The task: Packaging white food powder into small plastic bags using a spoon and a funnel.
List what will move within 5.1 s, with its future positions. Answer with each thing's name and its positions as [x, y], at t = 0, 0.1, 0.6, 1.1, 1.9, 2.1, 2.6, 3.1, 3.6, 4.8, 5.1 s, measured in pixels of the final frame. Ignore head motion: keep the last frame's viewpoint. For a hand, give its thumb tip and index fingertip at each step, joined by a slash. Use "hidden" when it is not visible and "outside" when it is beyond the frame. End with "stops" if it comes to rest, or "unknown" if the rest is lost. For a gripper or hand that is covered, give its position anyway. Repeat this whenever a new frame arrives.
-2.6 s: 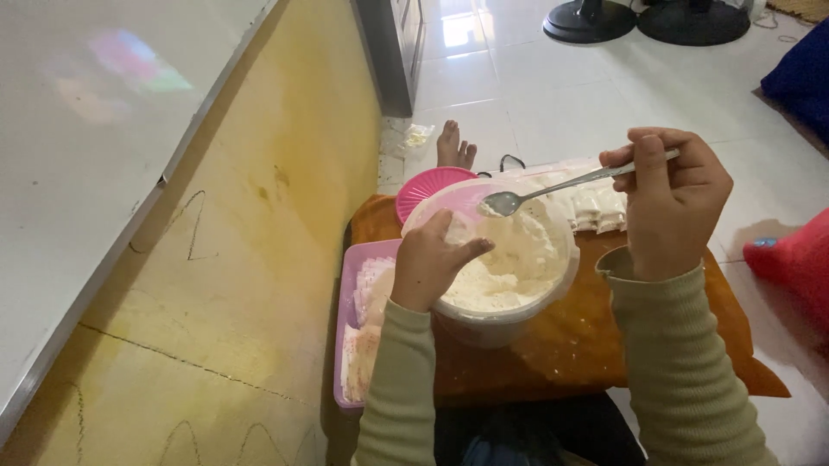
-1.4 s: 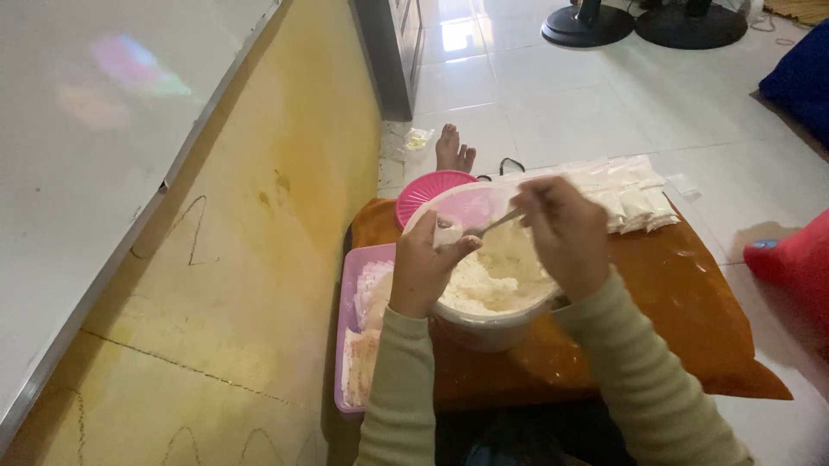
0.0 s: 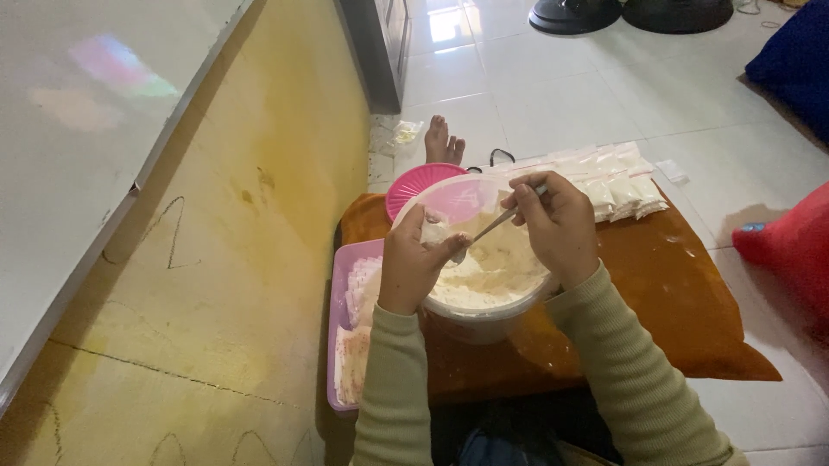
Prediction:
long metal spoon: [497, 221] [498, 222] [497, 227] [495, 237] [498, 234] [497, 238] [505, 223] [552, 182] [509, 194] [491, 234] [492, 239]
left hand: [477, 236]/[449, 228] [477, 235]/[448, 227] [479, 238]/[449, 228] [474, 238]/[445, 229] [475, 238]/[446, 227] [475, 239]/[446, 230] [475, 236]/[446, 227] [474, 236]/[434, 240] [478, 240]/[442, 244] [477, 243]/[447, 225] [478, 241]/[446, 228]
right hand: [525, 188]/[513, 186] [524, 187]/[513, 186] [523, 188]/[512, 189] [508, 200]/[499, 200] [518, 191]/[507, 191] [512, 195]/[502, 197] [535, 184]/[522, 184] [604, 143]/[600, 140] [540, 160]/[538, 153] [499, 204]/[496, 201] [499, 205]/[494, 204]

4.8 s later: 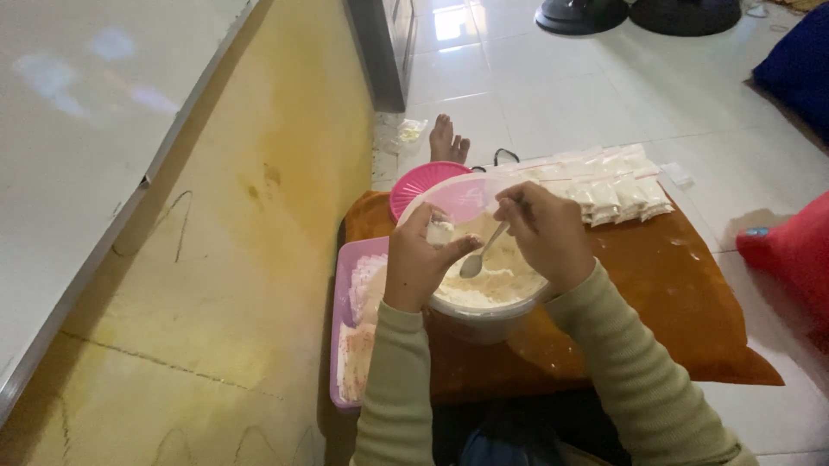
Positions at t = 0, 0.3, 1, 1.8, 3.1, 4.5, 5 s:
long metal spoon: [497, 233] [498, 238] [500, 234] [504, 239] [537, 181] hidden hidden
right hand: [506, 203]/[502, 200] [505, 205]/[501, 203] [522, 194]/[512, 193] [518, 196]/[509, 198] [584, 134]/[579, 130] [475, 217]/[468, 216] [482, 228]/[469, 225]

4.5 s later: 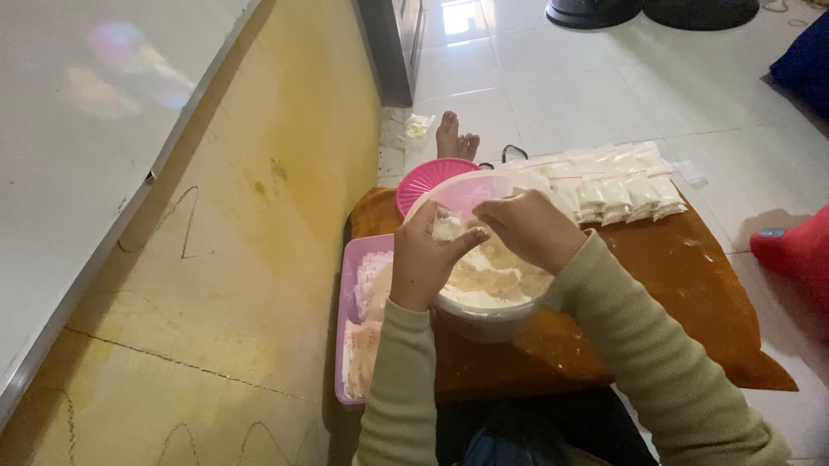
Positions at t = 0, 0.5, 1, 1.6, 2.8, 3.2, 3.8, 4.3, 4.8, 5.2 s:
small clear zip bag of white powder: [447, 228] [449, 228] [448, 219] [455, 222] [463, 227] [463, 229] [465, 227] [463, 228] [462, 230] [460, 234]
left hand: [490, 233]/[457, 224] [491, 231]/[458, 222] [475, 224]/[448, 205] [477, 236]/[455, 202] [453, 212]/[457, 218] [451, 208]/[456, 218] [448, 205]/[452, 220] [447, 206]/[452, 219] [449, 209]/[452, 221] [441, 206]/[449, 220]

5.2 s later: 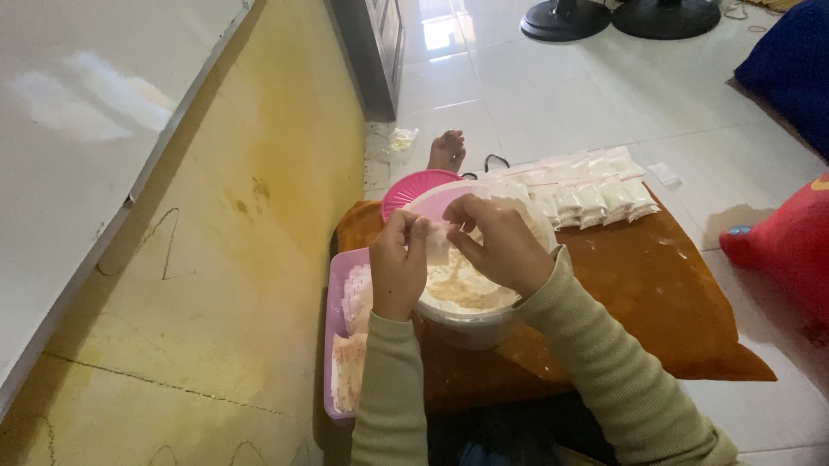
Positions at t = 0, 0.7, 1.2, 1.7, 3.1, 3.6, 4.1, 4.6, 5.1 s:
left hand: [418, 217]/[426, 230] [423, 218]/[431, 229] [444, 225]/[435, 216] [440, 229]/[436, 213] [436, 231]/[423, 228] [433, 227]/[420, 229] [432, 230]/[423, 228] [440, 235]/[433, 227] [444, 237]/[436, 231]
right hand: [450, 230]/[453, 218] [454, 235]/[448, 219] [465, 231]/[466, 208] [458, 232]/[448, 203] [458, 225]/[455, 216] [476, 212]/[475, 206] [457, 236]/[454, 218] [457, 240]/[456, 226] [459, 237]/[458, 229]

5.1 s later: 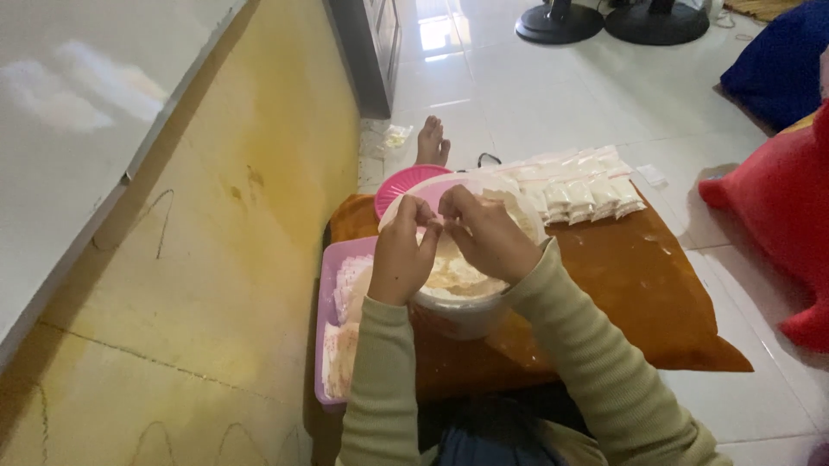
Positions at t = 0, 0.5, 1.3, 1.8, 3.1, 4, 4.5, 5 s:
left hand: [437, 225]/[429, 219] [436, 222]/[432, 216] [431, 222]/[428, 216] [419, 216]/[417, 213] [421, 219]/[418, 214] [429, 222]/[425, 216] [431, 225]/[429, 219] [440, 227]/[434, 218]

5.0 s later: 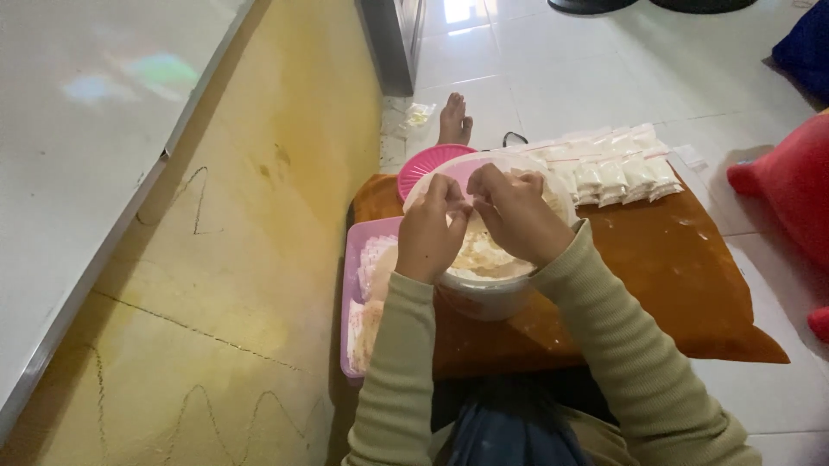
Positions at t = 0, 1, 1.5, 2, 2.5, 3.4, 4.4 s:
left hand: [465, 208]/[459, 199] [459, 211]/[454, 207] [460, 202]/[453, 200] [457, 204]/[450, 201] [462, 207]/[455, 201] [448, 199]/[444, 203] [457, 202]/[449, 192]
right hand: [477, 204]/[476, 193] [479, 205]/[479, 196] [488, 192]/[482, 184] [489, 197]/[481, 185] [473, 212]/[470, 195] [479, 202]/[474, 189] [487, 193]/[492, 186]

